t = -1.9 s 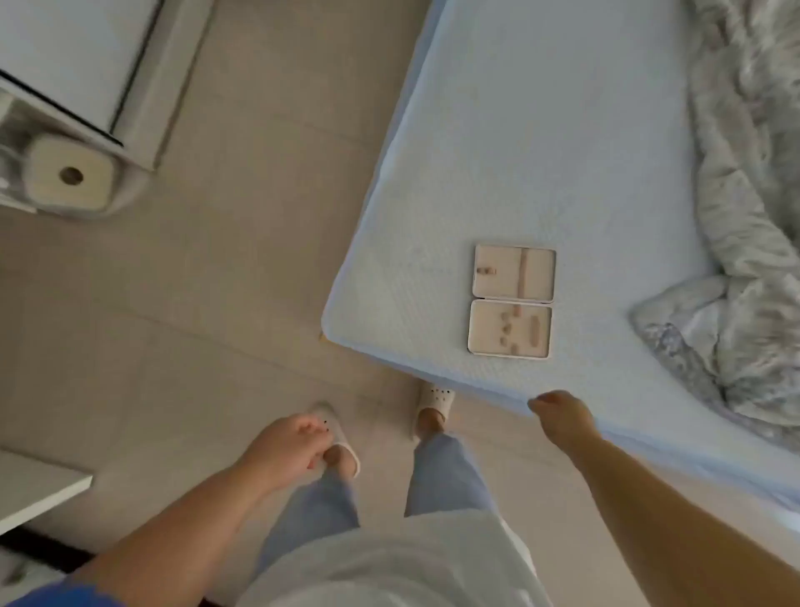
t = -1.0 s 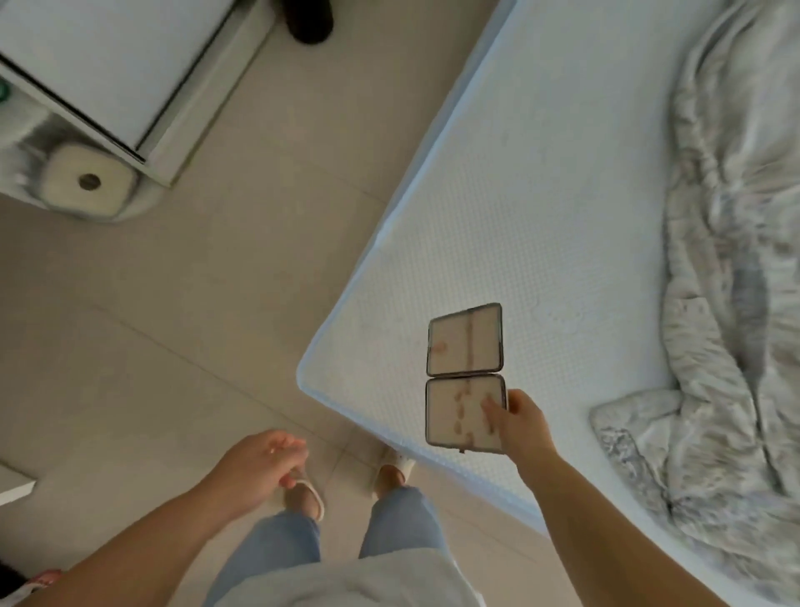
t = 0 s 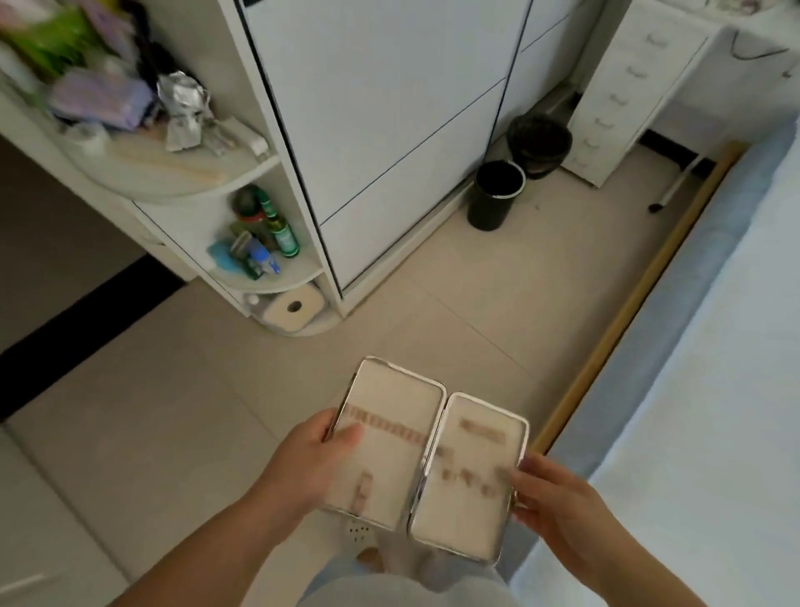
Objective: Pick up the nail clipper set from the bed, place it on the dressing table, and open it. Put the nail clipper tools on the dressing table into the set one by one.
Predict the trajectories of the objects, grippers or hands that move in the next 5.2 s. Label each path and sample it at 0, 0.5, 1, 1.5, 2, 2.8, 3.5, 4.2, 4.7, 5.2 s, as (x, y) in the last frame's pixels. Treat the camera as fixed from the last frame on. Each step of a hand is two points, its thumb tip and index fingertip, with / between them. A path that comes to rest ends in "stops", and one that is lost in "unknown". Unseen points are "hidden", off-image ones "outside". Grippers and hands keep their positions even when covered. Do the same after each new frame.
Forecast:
pink manicure case: (428, 461) (563, 269) (683, 150) (748, 88) (745, 24) (769, 10) (771, 48) (799, 52) (799, 49) (791, 44)
left hand: (357, 430)/(371, 435) (514, 253)/(523, 252) (640, 136)/(647, 134) (732, 64)/(732, 65) (720, 15)/(722, 12) (756, 3)/outside (752, 50)/(760, 43) outside outside outside
right hand: (505, 482)/(484, 462) (607, 300)/(600, 289) (713, 183)/(714, 173) (767, 122)/(767, 118) (779, 34)/(782, 26) (799, 14)/outside outside outside outside outside

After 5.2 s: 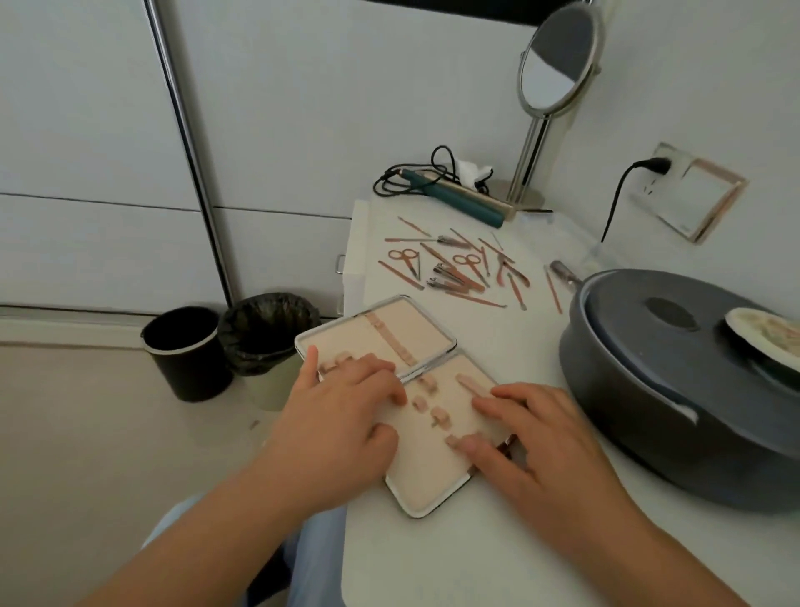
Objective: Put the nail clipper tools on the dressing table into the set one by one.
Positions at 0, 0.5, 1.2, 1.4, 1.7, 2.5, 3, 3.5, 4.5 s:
pink manicure case: (410, 378) (422, 378) (432, 380) stops
pink cuticle nipper: (510, 269) (510, 269) (510, 269) (497, 262) (492, 248) (443, 407) (480, 428) (529, 461) (448, 436)
left hand: (379, 423)/(409, 397) (370, 388)/(400, 383) (366, 361)/(392, 351) (365, 363)/(394, 347) (375, 363)/(399, 347) (441, 418)/(443, 418) (484, 439)/(488, 426) (428, 512)/(434, 362) (420, 429)/(427, 425)
right hand: (456, 442)/(463, 399) (462, 321)/(455, 325) (495, 267)/(504, 271) (494, 271)/(506, 269) (491, 254)/(502, 261) (451, 445)/(450, 450) (505, 480)/(490, 421) (543, 517)/(563, 466) (475, 483)/(465, 433)

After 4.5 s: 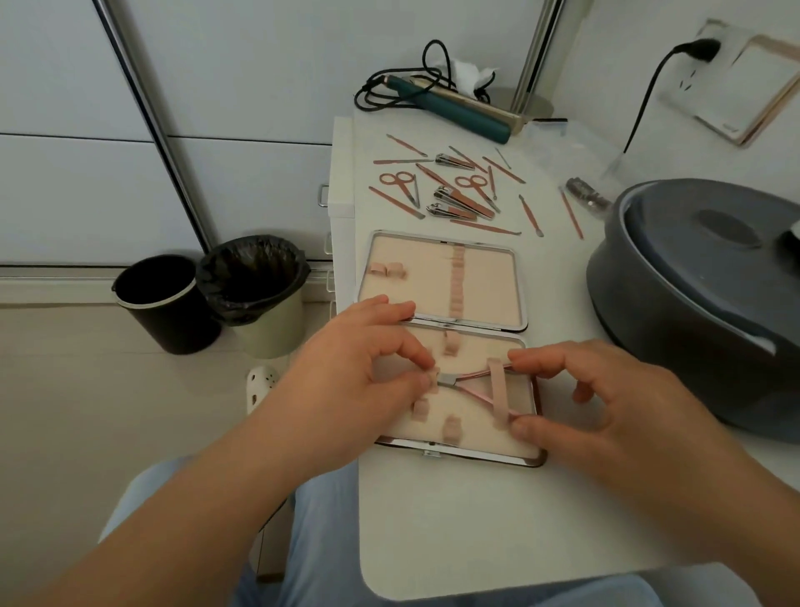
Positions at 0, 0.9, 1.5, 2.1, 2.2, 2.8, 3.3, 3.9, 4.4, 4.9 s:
pink pointed scissors: (400, 184) (400, 184) (400, 184) (400, 184) (400, 184) (400, 184) (400, 184) (395, 176) (357, 177) (376, 321)
left hand: (437, 379)/(445, 374) (444, 378)/(456, 379) (446, 367)/(461, 363) (401, 366)/(431, 366) (388, 359)/(420, 356) (376, 314)/(398, 300) (367, 316)/(390, 309) (372, 319)/(387, 307) (349, 292)/(356, 272) (343, 302)/(355, 298)
right hand: (509, 439)/(494, 382) (507, 418)/(491, 377) (493, 409)/(483, 336) (512, 403)/(504, 331) (510, 402)/(502, 333) (426, 246)/(422, 230) (407, 183)/(420, 185) (396, 189)/(414, 182) (356, 206)/(366, 215) (377, 347)/(392, 364)

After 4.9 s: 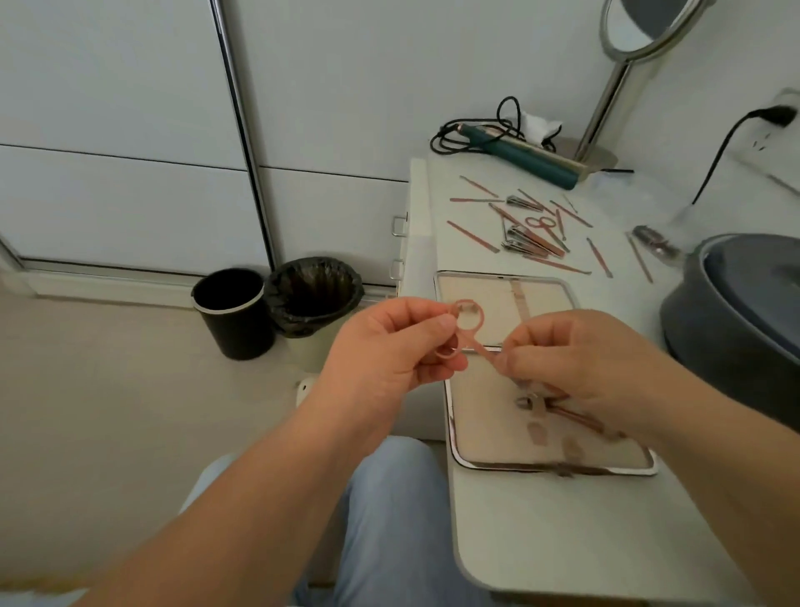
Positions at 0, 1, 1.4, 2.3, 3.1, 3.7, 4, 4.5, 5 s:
pink pointed scissors: (471, 339) (456, 365) (486, 367) (499, 380) stops
pink round-tip scissors: (544, 228) (544, 228) (544, 228) (544, 228) (544, 228) (544, 228) (543, 228) (502, 206) (490, 340)
left hand: (451, 319)/(462, 316) (454, 358)/(461, 361) (479, 357)/(486, 358) (504, 378)/(494, 359) (469, 353)/(484, 352) (467, 352)/(480, 341) (465, 351)/(471, 309) (470, 356)/(487, 348) (484, 338)/(499, 313)
right hand: (483, 360)/(492, 377) (550, 354)/(552, 342) (561, 356)/(556, 345) (539, 363)/(546, 355) (539, 208)/(533, 223) (549, 247)/(573, 253) (557, 245)/(576, 241) (513, 239)/(511, 246) (528, 376)/(527, 391)

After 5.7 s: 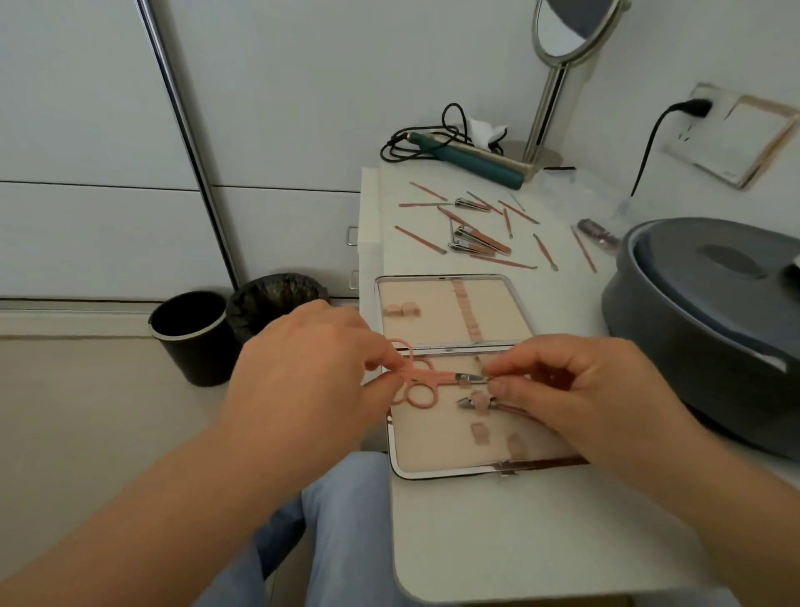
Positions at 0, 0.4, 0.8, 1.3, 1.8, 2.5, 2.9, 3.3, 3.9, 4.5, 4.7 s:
pink round-tip scissors: (425, 375) (395, 418) (421, 425) (455, 435) stops
large nail clipper: (481, 239) (481, 239) (481, 239) (481, 239) (481, 239) (481, 239) (481, 239) (472, 238) (431, 330) (461, 387) (464, 395)
left hand: (416, 371)/(408, 365) (384, 394)/(368, 396) unknown
right hand: (483, 383)/(472, 364) (500, 406)/(490, 389) (501, 405)/(496, 393) (501, 406)/(495, 396) (494, 421)/(494, 407) (464, 303)/(461, 305) (475, 223)/(479, 232) (476, 227)/(482, 237) (432, 327)/(421, 332) (500, 401)/(489, 402) (499, 403)/(488, 399)

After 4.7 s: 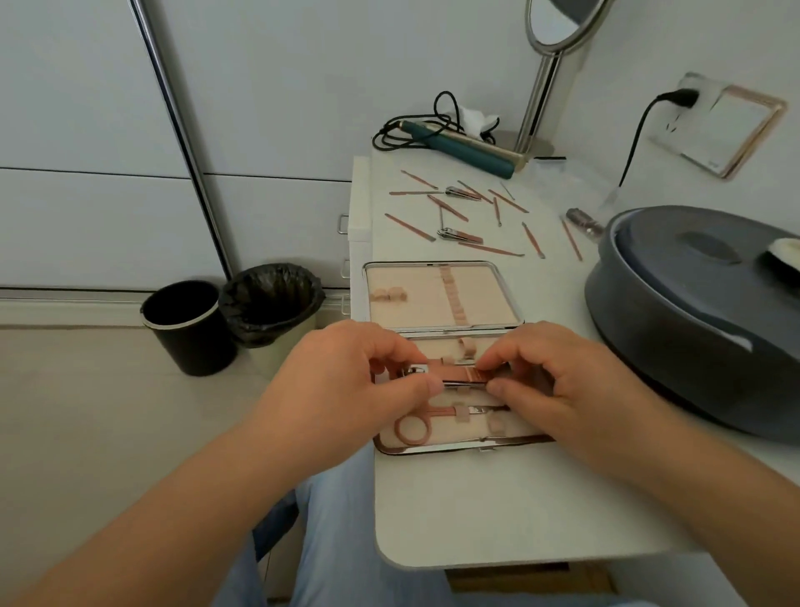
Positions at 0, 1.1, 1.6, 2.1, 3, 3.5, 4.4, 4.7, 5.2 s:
large nail clipper: (446, 374) (451, 343) (457, 343) (466, 343) (473, 343) (467, 348) (474, 345) stops
left hand: (446, 386)/(446, 376) (466, 340)/(459, 318) (437, 344)/(436, 331) (434, 349)/(431, 330) (428, 349)/(426, 323) (424, 352)/(424, 326) (394, 321)/(400, 312) (390, 324)/(394, 319) (383, 316)/(390, 314)
right hand: (479, 383)/(468, 377) (485, 347)/(462, 335) (456, 341)/(446, 331) (443, 348)/(444, 342) (439, 345)/(431, 327) (446, 347)/(438, 331) (422, 206)/(412, 208) (464, 206)/(469, 211) (463, 209)/(475, 215)

